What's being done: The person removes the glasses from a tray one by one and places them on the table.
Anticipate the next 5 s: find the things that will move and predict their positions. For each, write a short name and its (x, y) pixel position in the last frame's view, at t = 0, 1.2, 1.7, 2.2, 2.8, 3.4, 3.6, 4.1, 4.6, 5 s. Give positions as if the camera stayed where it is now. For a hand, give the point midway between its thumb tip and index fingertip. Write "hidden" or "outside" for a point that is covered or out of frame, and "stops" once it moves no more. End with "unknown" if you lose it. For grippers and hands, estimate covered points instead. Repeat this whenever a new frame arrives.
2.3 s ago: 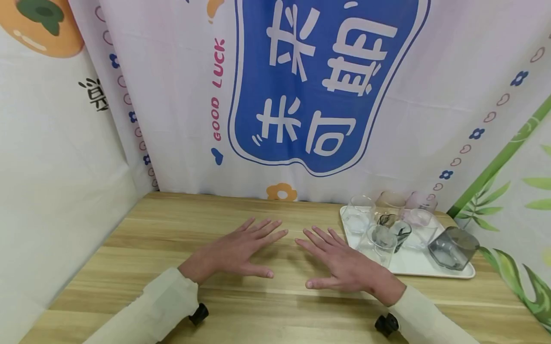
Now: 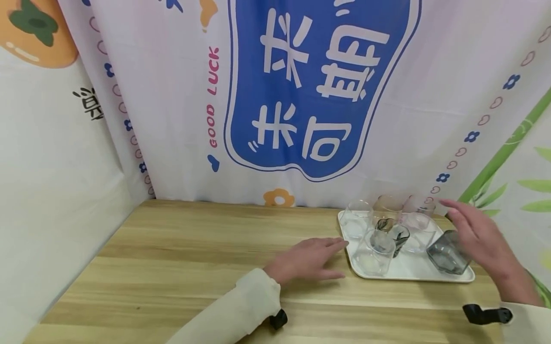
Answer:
white rectangular tray: (405, 250) (405, 249) (405, 250) (392, 250) (364, 251) (333, 249) (321, 248) (294, 245) (273, 244) (270, 243)
smoky gray faceted glass: (449, 252) (452, 252) (452, 252) (437, 252) (408, 254) (376, 251) (364, 250) (335, 247) (313, 246) (310, 245)
clear faceted glass: (415, 235) (415, 235) (415, 234) (402, 235) (376, 235) (346, 234) (334, 232) (307, 230) (288, 229) (285, 229)
pink tinted glass: (418, 212) (418, 212) (417, 212) (405, 212) (382, 213) (353, 211) (344, 210) (319, 208) (301, 207) (299, 207)
left hand: (338, 256) (345, 263) (345, 262) (330, 262) (302, 261) (270, 258) (259, 256) (232, 255) (211, 252) (205, 251)

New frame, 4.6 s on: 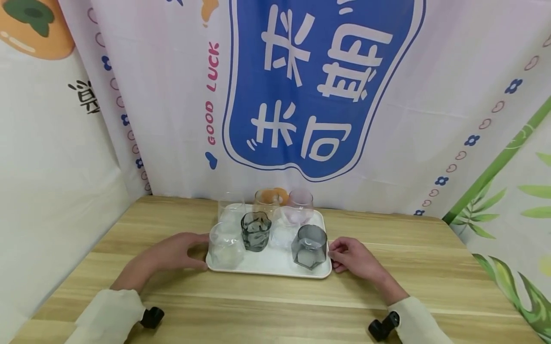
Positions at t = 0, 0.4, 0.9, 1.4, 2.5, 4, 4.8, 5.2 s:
smoky gray faceted glass: (310, 247) (308, 246) (308, 247) (307, 247) (316, 242) (400, 225) (412, 229) (412, 229)
left hand: (207, 251) (201, 250) (207, 226) (208, 224) (207, 227) (208, 231) stops
right hand: (321, 253) (319, 253) (321, 235) (303, 236) (307, 236) (394, 217) (408, 220) (410, 221)

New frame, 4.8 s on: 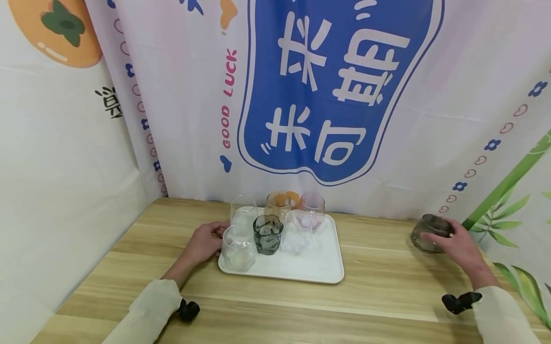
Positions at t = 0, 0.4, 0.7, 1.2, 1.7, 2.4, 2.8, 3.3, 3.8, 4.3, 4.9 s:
right hand: (425, 226) (427, 226) (428, 227) (429, 216) (390, 207) (324, 218) (304, 220) (291, 219) (285, 220) stops

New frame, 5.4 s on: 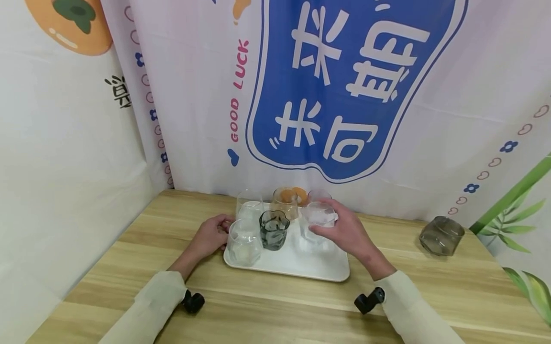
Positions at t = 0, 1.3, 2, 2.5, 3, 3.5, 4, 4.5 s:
clear faceted glass: (317, 223) (394, 231) (411, 231) (416, 231) stops
right hand: (306, 214) (384, 216) (402, 217) (406, 215) (406, 217) (408, 218) (408, 218) (408, 208)

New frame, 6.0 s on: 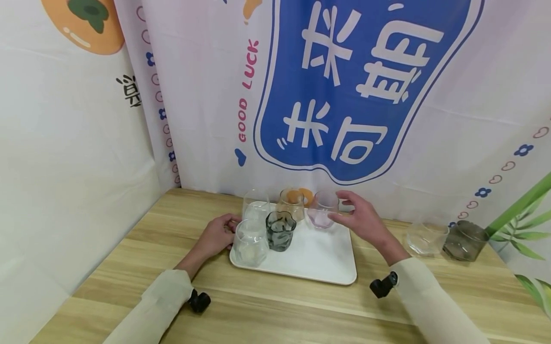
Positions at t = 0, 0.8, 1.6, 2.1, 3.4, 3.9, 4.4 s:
pink tinted glass: (323, 210) (323, 210) (323, 210) (324, 210) (357, 218) (378, 223) (392, 225)
right hand: (324, 204) (312, 200) (309, 201) (309, 201) (342, 207) (364, 210) (379, 210)

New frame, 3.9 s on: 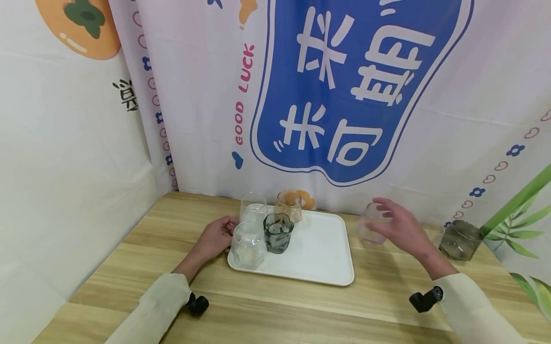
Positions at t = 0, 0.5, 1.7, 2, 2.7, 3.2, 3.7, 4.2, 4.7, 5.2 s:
pink tinted glass: (375, 224) (389, 226) (390, 231) stops
right hand: (361, 211) (376, 211) (377, 217) (377, 217) (378, 216) (370, 213) (333, 221) (291, 230) (259, 231) (246, 233)

